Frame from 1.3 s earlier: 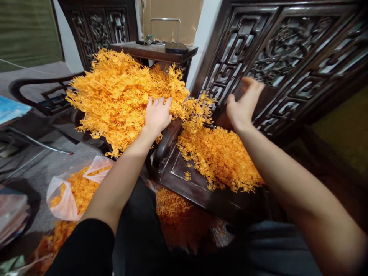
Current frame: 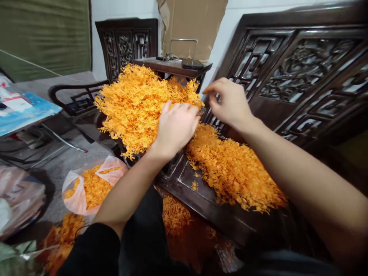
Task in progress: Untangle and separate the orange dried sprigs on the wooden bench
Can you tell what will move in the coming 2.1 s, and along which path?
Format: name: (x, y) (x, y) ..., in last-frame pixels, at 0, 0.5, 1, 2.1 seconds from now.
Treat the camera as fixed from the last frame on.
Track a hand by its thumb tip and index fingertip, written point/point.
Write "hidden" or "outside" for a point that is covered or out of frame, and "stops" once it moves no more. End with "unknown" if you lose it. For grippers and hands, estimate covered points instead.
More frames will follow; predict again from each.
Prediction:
orange branching sprig: hidden (206, 103) (213, 94) hidden
left hand: (195, 119)/(197, 108) (157, 122)/(152, 105) (158, 124)/(161, 118) (161, 117)/(156, 99)
right hand: (210, 100)/(198, 97) (214, 96)/(217, 96) (172, 97)/(161, 84) (191, 86)/(184, 88)

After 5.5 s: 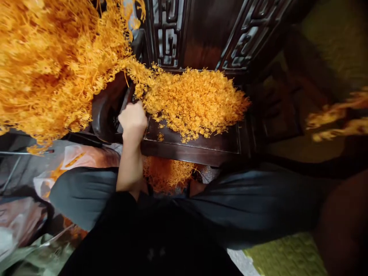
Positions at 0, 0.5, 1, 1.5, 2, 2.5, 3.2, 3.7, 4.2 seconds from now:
orange branching sprig: hidden (285, 87) (235, 88) (205, 118) (195, 83) (196, 97) (200, 102) (197, 113) (196, 114)
left hand: (149, 113)/(145, 107) (176, 120)/(170, 103) (213, 120)/(208, 127) (207, 117)/(209, 121) (198, 112)/(198, 121) (195, 110)/(194, 115) (194, 110)/(192, 114) (176, 106)/(182, 115) (178, 106)/(182, 111)

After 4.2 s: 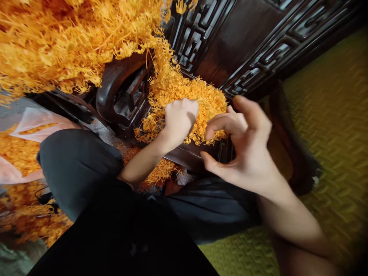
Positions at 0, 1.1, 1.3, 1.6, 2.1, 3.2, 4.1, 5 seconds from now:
orange branching sprig: (207, 119) (206, 134) (214, 137) (215, 146) (212, 126) (244, 114) (253, 100) (218, 120)
left hand: (194, 105)/(192, 112) (210, 117)/(195, 126) (201, 113)/(188, 121) (210, 129)/(240, 97) (206, 120)/(207, 116) (221, 115)/(212, 120) (224, 128)/(218, 118) (213, 116)/(205, 126)
right hand: (202, 152)/(231, 94) (205, 132)/(202, 122) (208, 133)/(209, 126) (205, 129)/(209, 128) (218, 127)/(218, 121) (213, 111)/(205, 105) (245, 90)/(226, 89) (233, 102)/(232, 92)

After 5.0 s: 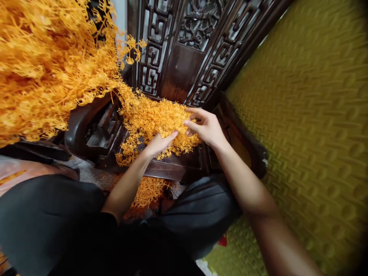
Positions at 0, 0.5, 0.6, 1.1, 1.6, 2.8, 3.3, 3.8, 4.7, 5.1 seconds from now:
orange branching sprig: (181, 134) (176, 139) (175, 138) (169, 137) (168, 140) (173, 137) (168, 137) (174, 136) (172, 137) (170, 138)
left hand: (177, 131)/(175, 141) (171, 139)/(172, 142) (170, 139)/(167, 142) (160, 139)/(156, 142) (161, 139)/(159, 142) (157, 140)/(158, 144) (158, 137)/(157, 143) (171, 131)/(159, 142) (166, 130)/(156, 143) (168, 133)/(157, 144)
right hand: (184, 121)/(184, 111) (168, 135)/(171, 121) (170, 128)/(179, 130) (201, 104)/(205, 117) (164, 126)/(169, 114) (193, 104)/(173, 112) (198, 98)/(200, 116) (178, 105)/(166, 124) (192, 102)/(192, 112) (188, 104)/(194, 113)

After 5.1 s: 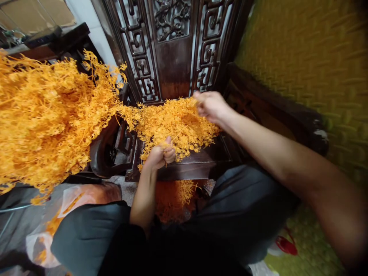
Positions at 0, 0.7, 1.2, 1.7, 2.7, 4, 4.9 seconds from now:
orange branching sprig: (178, 142) (183, 140) (190, 146) (184, 142) (189, 145) (192, 159) (188, 149)
left hand: (174, 137)/(166, 151) (176, 137)/(167, 154) (186, 145)/(174, 159) (185, 143)/(175, 155) (184, 149)/(174, 160) (197, 159)/(183, 164) (186, 148)/(179, 157)
right hand: (186, 101)/(195, 108) (189, 89)/(192, 97) (188, 86)/(194, 95) (175, 135)/(167, 127) (172, 124)/(169, 122) unknown

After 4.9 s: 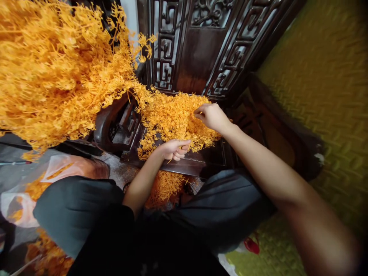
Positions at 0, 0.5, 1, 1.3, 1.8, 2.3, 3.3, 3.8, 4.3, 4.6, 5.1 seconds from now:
orange branching sprig: (193, 142) (189, 137) (187, 137) (195, 138) (190, 138) (193, 144) (184, 123) (185, 125) (195, 129) (189, 129) (190, 135)
left hand: (191, 141)/(182, 148) (187, 130)/(184, 137) (182, 132)/(179, 141) (181, 140)/(181, 141) (174, 138)/(176, 136) (183, 139)/(183, 137) (184, 125)/(177, 139) (181, 120)/(181, 134) (198, 131)/(190, 145) (188, 126)/(184, 142) (189, 119)/(193, 137)
right hand: (196, 115)/(194, 114) (181, 126)/(176, 111) (221, 95)/(219, 92) (192, 124)/(188, 120) (237, 74)/(231, 75) (190, 137)/(187, 135) (199, 92)/(195, 103) (192, 103)/(188, 112) (210, 89)/(204, 105) (199, 107)/(188, 109) (204, 116)/(204, 113)

